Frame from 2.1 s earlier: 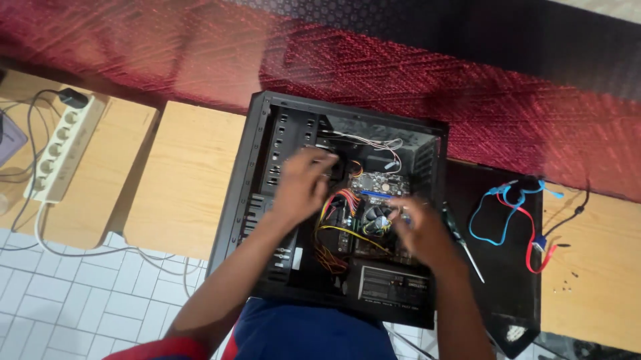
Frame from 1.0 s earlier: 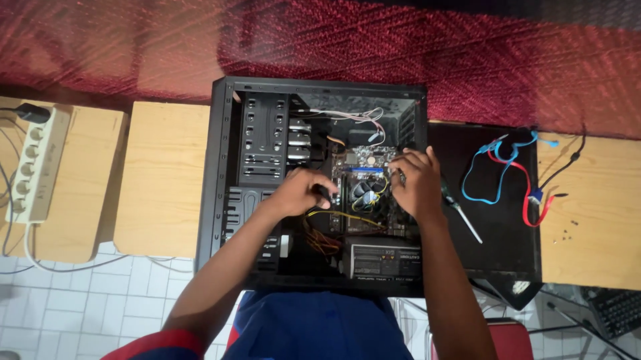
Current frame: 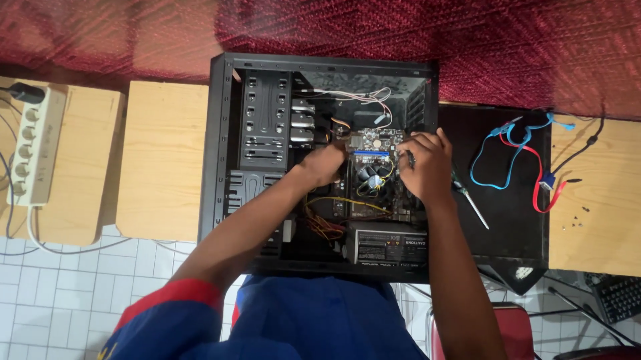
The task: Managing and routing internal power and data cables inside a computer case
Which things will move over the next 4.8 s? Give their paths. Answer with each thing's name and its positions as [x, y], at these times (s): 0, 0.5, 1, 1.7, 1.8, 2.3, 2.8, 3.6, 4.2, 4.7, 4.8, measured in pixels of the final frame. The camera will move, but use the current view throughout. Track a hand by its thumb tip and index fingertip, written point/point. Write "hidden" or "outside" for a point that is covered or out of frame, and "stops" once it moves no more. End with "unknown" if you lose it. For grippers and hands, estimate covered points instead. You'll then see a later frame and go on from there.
left hand: [339, 181]/[338, 165] [333, 174]/[333, 165] [342, 170]/[346, 158] [334, 172]/[341, 157] [338, 179]/[348, 153] [339, 177]/[339, 163] [340, 181]/[339, 165] [342, 186]/[340, 162] [260, 182]/[242, 153] stops
right hand: [405, 155]/[400, 150] [405, 155]/[400, 151] [406, 155]/[399, 151] [404, 155]/[399, 150] [404, 156]/[399, 151] [405, 156]/[401, 152] [405, 156]/[402, 151] [404, 157]/[402, 153] [363, 172]/[363, 166] [331, 179]/[341, 176] [331, 179]/[341, 174]

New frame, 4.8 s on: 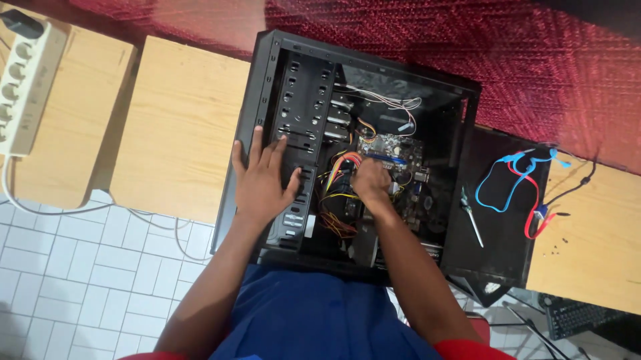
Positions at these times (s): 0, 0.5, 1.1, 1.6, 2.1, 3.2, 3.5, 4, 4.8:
red, yellow and orange power cable with black connectors: [366, 128] [366, 128] [366, 128] [363, 133] [365, 133] [368, 105] [360, 115] [349, 133] [358, 132]
left hand: [300, 169]/[285, 139] [300, 170]/[287, 140] [301, 168]/[305, 158] [351, 163]/[352, 146] [340, 169]/[334, 166] [347, 146]/[348, 133] [344, 158]/[344, 150] [337, 162]/[330, 155] [340, 168]/[331, 156]
right hand: [352, 179]/[361, 175] [349, 163]/[346, 161] [369, 191]/[350, 170] [369, 188]/[357, 169] [374, 184]/[363, 168] [345, 182]/[344, 163] [335, 178]/[335, 163] [331, 193]/[325, 179] [347, 180]/[346, 171]

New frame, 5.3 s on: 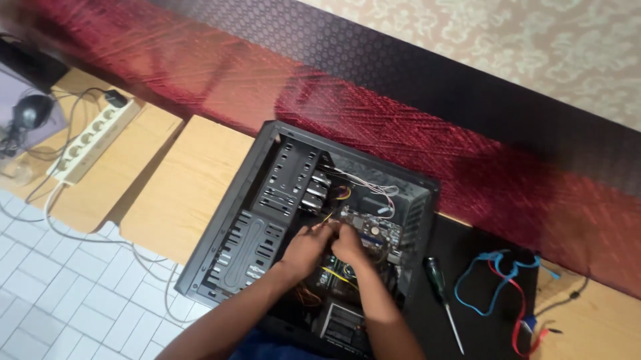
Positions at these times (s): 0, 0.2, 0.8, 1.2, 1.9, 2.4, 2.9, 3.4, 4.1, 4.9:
red, yellow and orange power cable with black connectors: [332, 213] [333, 230] [327, 242] [325, 244] [329, 232] [301, 231] [310, 231] [328, 258] [325, 247] [332, 266]
left hand: [326, 246]/[331, 232] [318, 237]/[321, 218] [314, 244]/[320, 228] [313, 244]/[316, 238] [320, 246]/[321, 226] [318, 238]/[319, 243] [313, 236]/[321, 242] [319, 261]/[331, 233] [324, 243]/[329, 228] [325, 264]/[321, 251]
right hand: [324, 228]/[329, 226] [331, 250]/[331, 241] [327, 250]/[331, 242] [326, 251]/[327, 240] [325, 260]/[325, 253] [347, 250]/[338, 244] [321, 245]/[319, 243] [341, 233]/[337, 234] [334, 248]/[332, 234] [348, 268]/[357, 251]

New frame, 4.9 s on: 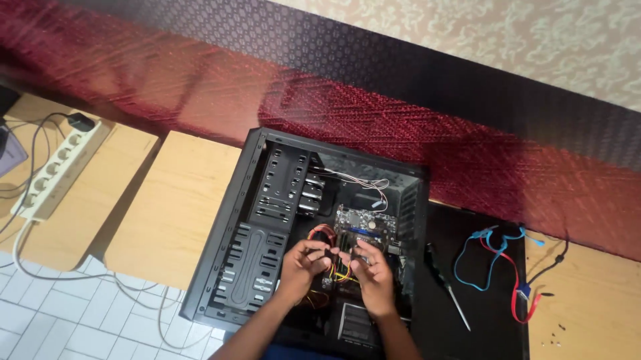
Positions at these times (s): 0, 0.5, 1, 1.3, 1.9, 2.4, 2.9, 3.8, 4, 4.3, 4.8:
red, yellow and orange power cable with black connectors: [338, 262] [341, 248] [339, 257] [338, 259] [338, 260] [333, 261] [330, 253] [322, 263] [324, 264] stops
left hand: [330, 261]/[325, 249] [329, 250]/[315, 241] [337, 263]/[316, 237] [335, 269]/[302, 218] [335, 273]/[316, 227] [332, 272]/[324, 254] [322, 243]/[312, 243] [323, 257]/[308, 233] [322, 254]/[313, 232] [327, 260]/[320, 230] [326, 263]/[320, 239]
right hand: [353, 261]/[358, 243] [352, 256]/[367, 252] [344, 264]/[361, 266] [345, 267]/[363, 266] [343, 270]/[362, 268] [333, 272]/[349, 271] [324, 255]/[332, 247] [324, 262]/[323, 256] [327, 259]/[326, 254] [331, 258]/[331, 252] [331, 264]/[333, 259]

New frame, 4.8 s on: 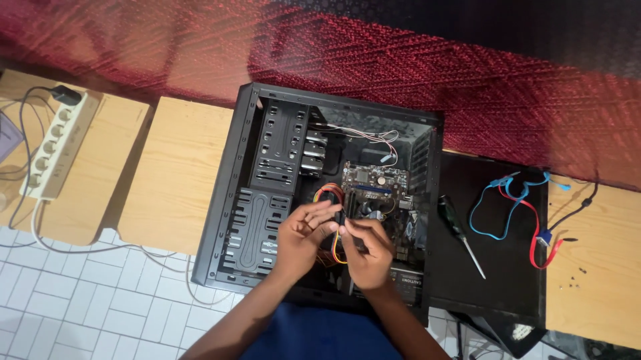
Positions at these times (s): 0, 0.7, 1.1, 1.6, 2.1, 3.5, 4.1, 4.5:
red, yellow and orange power cable with black connectors: [339, 230] [339, 239] [358, 243] [363, 203] [368, 183] [377, 175] [374, 169] [376, 175]
left hand: [337, 226]/[330, 202] [334, 234]/[326, 218] [325, 240]/[325, 226] [357, 195]/[353, 188] [348, 182]/[351, 173] [348, 204]/[336, 201] [354, 203]/[335, 186] [369, 174]/[360, 165]
right hand: [342, 227]/[344, 222] [343, 241]/[344, 235] [384, 225]/[395, 225] [367, 203]/[364, 192] [373, 176]/[375, 172] [407, 149]/[410, 146] [389, 154]/[388, 147] [387, 175]/[389, 167]

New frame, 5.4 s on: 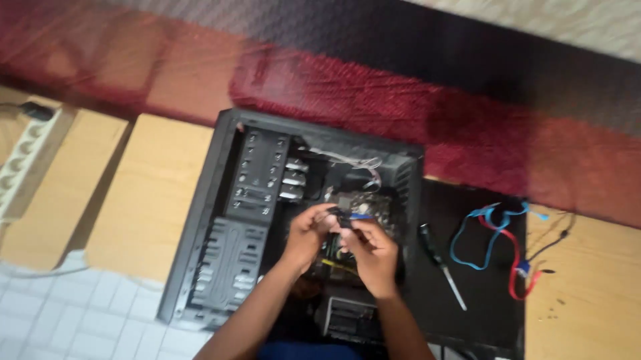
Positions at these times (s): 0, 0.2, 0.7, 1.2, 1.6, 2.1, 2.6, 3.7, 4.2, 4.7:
red, yellow and orange power cable with black connectors: [343, 220] [350, 212] [348, 223] [352, 240] [353, 238] [350, 218] [330, 226] [326, 226] [325, 225] [325, 246]
left hand: [334, 216]/[336, 202] [337, 213]/[336, 199] [339, 227]/[335, 205] [361, 239]/[358, 225] [344, 231]/[350, 224] [348, 215]/[342, 195] [322, 212]/[319, 197] [333, 222]/[310, 196] [334, 219]/[315, 200] [312, 232]/[312, 232]
right hand: [348, 227]/[350, 219] [364, 220]/[369, 212] [351, 231]/[364, 222] [365, 236]/[363, 225] [357, 247]/[370, 243] [352, 219]/[359, 219] [329, 223]/[328, 215] [325, 218]/[328, 224] [328, 217]/[331, 233] [325, 230]/[343, 241]

